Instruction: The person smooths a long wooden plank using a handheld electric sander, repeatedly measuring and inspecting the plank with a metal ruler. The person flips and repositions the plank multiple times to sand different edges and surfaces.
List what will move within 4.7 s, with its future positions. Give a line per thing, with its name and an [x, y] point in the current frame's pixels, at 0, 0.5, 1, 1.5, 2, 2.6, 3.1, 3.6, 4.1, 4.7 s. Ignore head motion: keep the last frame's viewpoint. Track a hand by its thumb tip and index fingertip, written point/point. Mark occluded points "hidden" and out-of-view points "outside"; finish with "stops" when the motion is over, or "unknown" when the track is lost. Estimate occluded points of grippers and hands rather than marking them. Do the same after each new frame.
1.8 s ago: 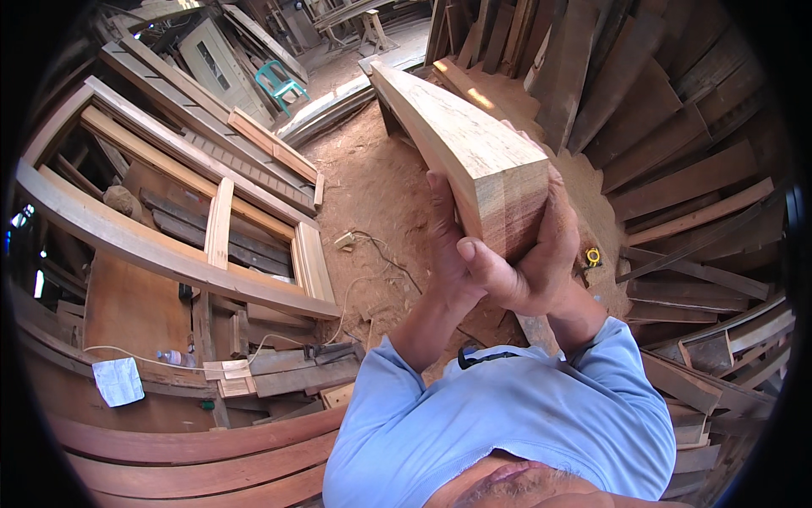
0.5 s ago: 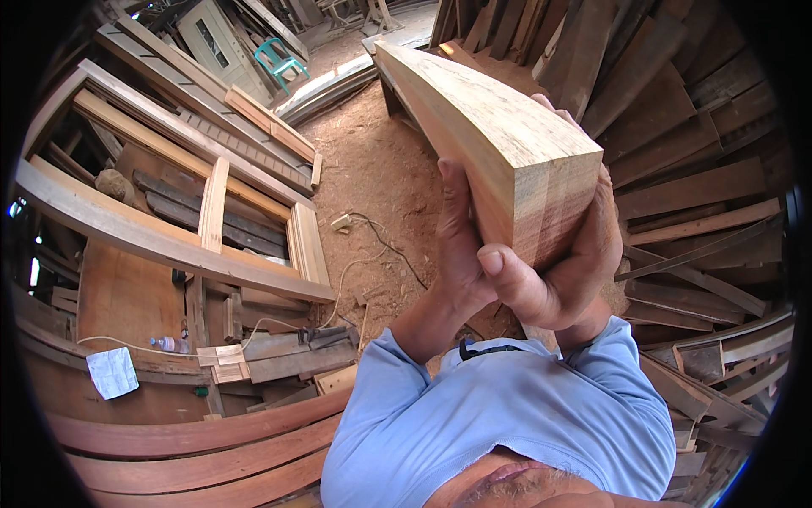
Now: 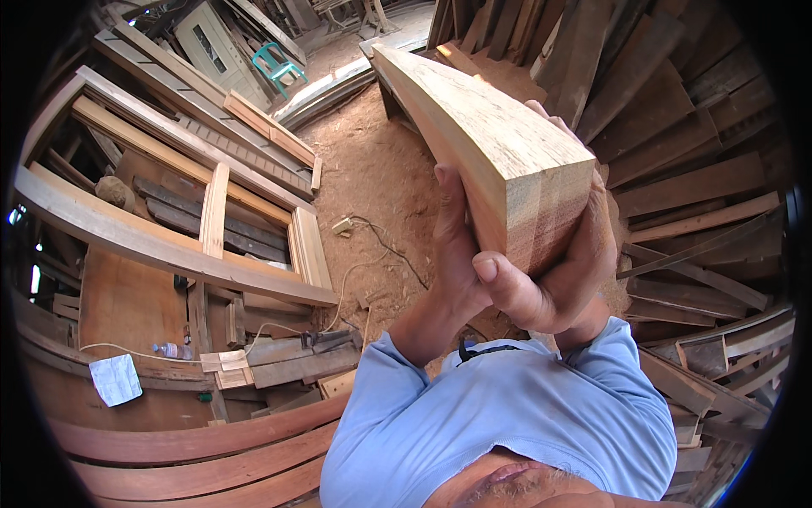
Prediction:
long reddish and pale wooden plank: [476, 133] [470, 153] [462, 154] [465, 154] [482, 182] [484, 143] [478, 146] [473, 162] [443, 187] [445, 202]
left hand: [430, 164]/[513, 138] [416, 189]/[470, 162] [404, 174]/[463, 155] [404, 181]/[466, 159] [473, 246]/[516, 226] [464, 210]/[493, 162] [459, 218]/[510, 189] [451, 230]/[508, 206] [462, 286]/[498, 272] [455, 297]/[490, 284]
right hand: [480, 275]/[568, 123] [508, 268]/[550, 146] [493, 258]/[532, 134] [503, 259]/[540, 141] [527, 329]/[551, 228] [498, 258]/[537, 97] [486, 267]/[538, 87] [483, 290]/[516, 122] [471, 362]/[467, 274] [479, 377]/[464, 325]

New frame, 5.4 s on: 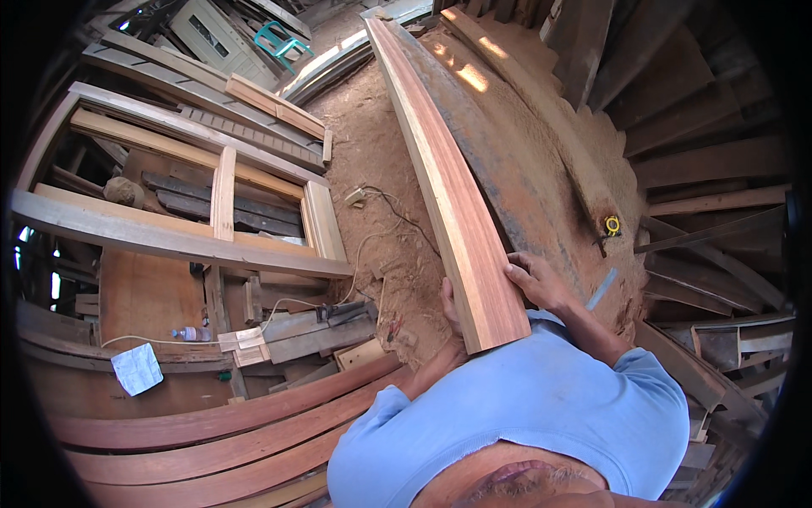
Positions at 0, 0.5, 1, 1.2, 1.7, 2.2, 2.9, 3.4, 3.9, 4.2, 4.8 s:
long reddish and pale wooden plank: [444, 178] [449, 179] [446, 178] [446, 178] [445, 178] [445, 180] [445, 179] [444, 179] [447, 179] [458, 205] [440, 201]
right hand: [508, 268]/[507, 260] [502, 268]/[508, 276] [501, 267]/[506, 274] [500, 267]/[506, 273] [500, 267]/[505, 273] [500, 267]/[506, 275] [500, 268]/[505, 273] [499, 266]/[505, 274] [501, 257]/[497, 263] [501, 249]/[485, 261] [488, 253]/[476, 265]

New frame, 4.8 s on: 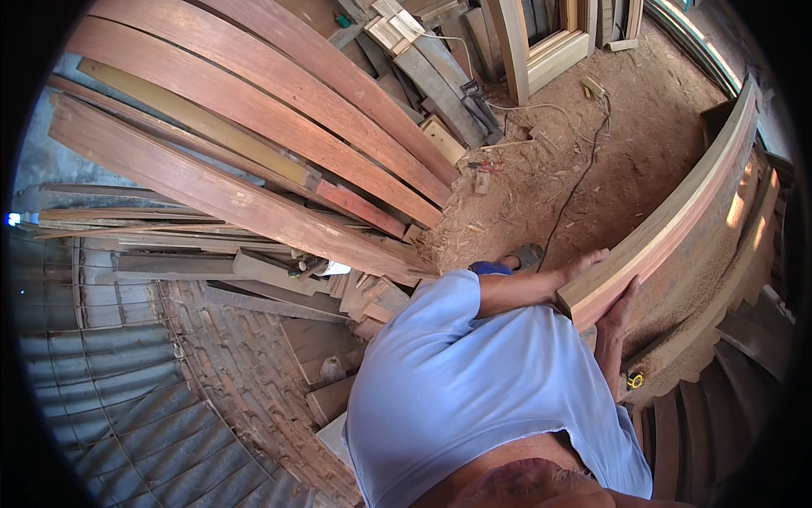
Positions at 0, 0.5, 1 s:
long reddish and pale wooden plank: [679, 218] [680, 223] [658, 234]
left hand: [606, 246]/[626, 267] [608, 250]/[625, 273] [611, 262]/[615, 279]

